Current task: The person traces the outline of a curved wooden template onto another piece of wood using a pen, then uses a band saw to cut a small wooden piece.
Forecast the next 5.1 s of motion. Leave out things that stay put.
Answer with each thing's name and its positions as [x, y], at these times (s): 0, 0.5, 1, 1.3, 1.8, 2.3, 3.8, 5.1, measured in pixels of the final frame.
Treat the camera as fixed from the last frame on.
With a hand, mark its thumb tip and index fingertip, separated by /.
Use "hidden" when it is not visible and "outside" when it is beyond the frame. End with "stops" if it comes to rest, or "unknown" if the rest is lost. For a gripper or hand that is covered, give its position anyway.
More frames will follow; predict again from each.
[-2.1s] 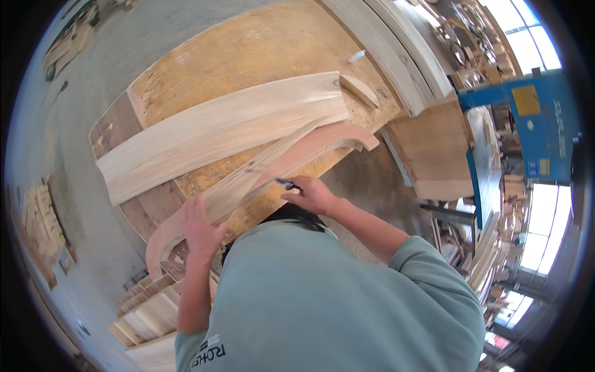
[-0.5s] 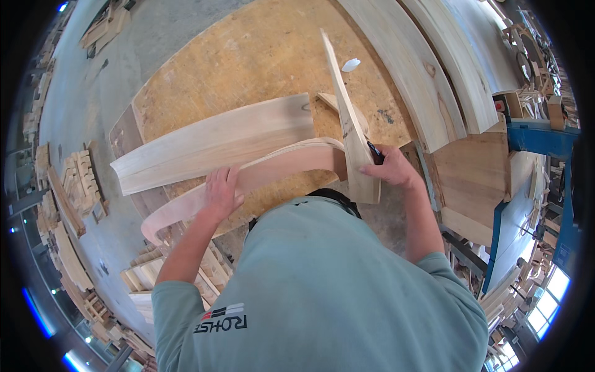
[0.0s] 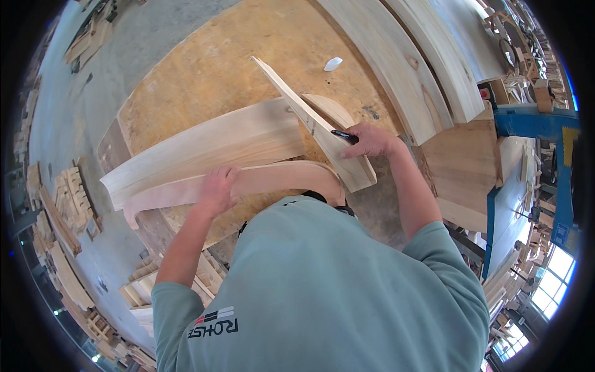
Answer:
curved reddish wooden template: [240, 181] [235, 185] [238, 185] [240, 183] [223, 187] [223, 187] [207, 186] [177, 219]
tapered pale wood piece: [333, 144] [316, 149] [311, 141] [323, 138] [286, 139] [272, 171] [250, 205] [256, 216]
black pen: [345, 137] [328, 145] [326, 141] [339, 139] [303, 148] [309, 190] [352, 176] [301, 168]
left hand: [233, 198]/[237, 168] [236, 198]/[239, 169] [237, 199]/[238, 169] [236, 196]/[237, 166] [258, 170]/[250, 154] [246, 168]/[254, 161] [219, 210]/[222, 207] [161, 224]/[162, 210]
right hand: [345, 158]/[350, 144] [334, 162]/[331, 143] [332, 158]/[331, 142] [338, 158]/[342, 143] [316, 165]/[319, 150] [313, 199]/[312, 176] [333, 188]/[345, 173] [302, 186]/[300, 170]

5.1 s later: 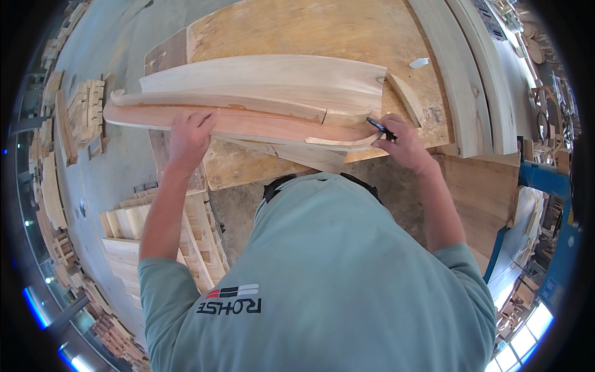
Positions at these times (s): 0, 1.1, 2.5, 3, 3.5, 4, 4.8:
curved reddish wooden template: [244, 123] [248, 136] [253, 133] [251, 125] [261, 120] [253, 118] [253, 119]
tapered pale wood piece: [297, 154] [297, 154] [297, 154] [297, 154] [325, 158] [321, 160] [316, 159]
black pen: [381, 128] [376, 131] [361, 135] [367, 151] [343, 164] [349, 164] [353, 158]
left hand: [206, 131]/[218, 115] [222, 142]/[230, 112] [219, 134]/[225, 105] [220, 135]/[229, 105] [220, 130]/[229, 102] stops
right hand: [377, 145]/[379, 130] [353, 135]/[365, 135] [344, 131]/[343, 138] [352, 143]/[351, 150] [332, 156]/[332, 158] [334, 158]/[333, 161] [335, 153]/[336, 160]

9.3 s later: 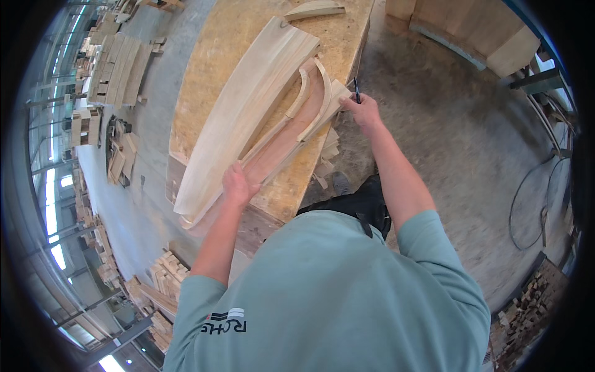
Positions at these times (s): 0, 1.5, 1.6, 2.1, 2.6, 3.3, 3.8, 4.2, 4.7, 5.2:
black pen: [357, 91] [356, 93] [355, 93] [356, 93] [357, 93] [357, 93] [355, 93] [338, 137] [302, 152] [318, 154]
right hand: [340, 99]/[348, 103] [336, 102]/[348, 108] [336, 102]/[347, 108] [336, 102]/[346, 108] [337, 101]/[346, 106] [341, 101]/[347, 105] [342, 99]/[347, 103] [338, 125]/[338, 137] [309, 147]/[306, 142] [322, 151]/[324, 148]

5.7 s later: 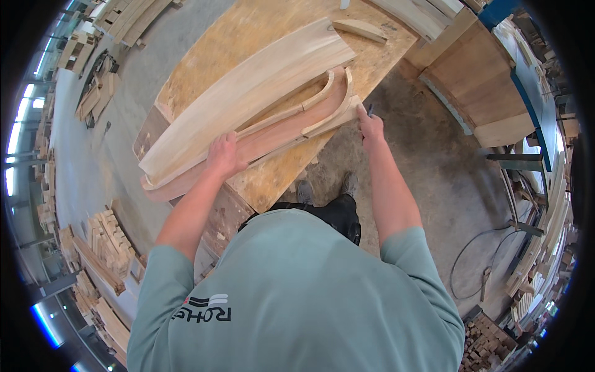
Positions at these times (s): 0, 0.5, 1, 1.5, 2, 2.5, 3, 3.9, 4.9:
curved reddish wooden template: [260, 141] [267, 143] [273, 140] [264, 147] [264, 147] [264, 147] hidden hidden hidden
tapered pale wood piece: [337, 119] [369, 160] [404, 154] [386, 115] [353, 72] [426, 46] [511, 79] [537, 97] [526, 100]
black pen: [369, 113] [413, 169] [451, 163] [435, 106] [377, 43] [360, 27] hidden hidden hidden
left hand: [243, 162]/[235, 137] [246, 167]/[238, 141] [246, 164]/[237, 136] [341, 164]/[330, 144] [331, 119]/[325, 113] [401, 79]/[393, 76] [484, 73]/[481, 69] [502, 57]/[504, 54] [443, 10]/[442, 7]
right hand: [357, 109]/[358, 119] [406, 162]/[401, 164] [433, 159]/[430, 160] [410, 111]/[409, 117] [375, 60]/[375, 68] [446, 54]/[437, 48] [517, 96]/[513, 94] [537, 118]/[544, 117] [535, 130]/[541, 119]

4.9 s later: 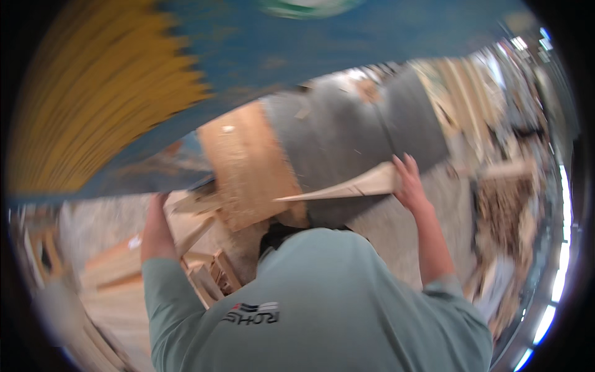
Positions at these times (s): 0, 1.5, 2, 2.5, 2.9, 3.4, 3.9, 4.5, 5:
tapered pale wood piece: [358, 186] [377, 170] [388, 131] [378, 101] [376, 96] [376, 92] [377, 89] [389, 93] [391, 147]
left hand: [172, 174]/[166, 167] [292, 204]/[289, 185] [329, 149]/[329, 145] [327, 121]/[326, 122] [327, 119]/[326, 118] [326, 115]/[324, 115] [326, 113]/[325, 114] [324, 116]/[320, 111] [400, 171]/[383, 155]
right hand: [397, 188]/[397, 158] [404, 180]/[407, 148] [404, 139]/[405, 109] [398, 108]/[393, 81] [396, 102]/[390, 75] [395, 99]/[389, 73] [395, 96]/[387, 70] [403, 108]/[405, 82] [405, 176]/[405, 140]

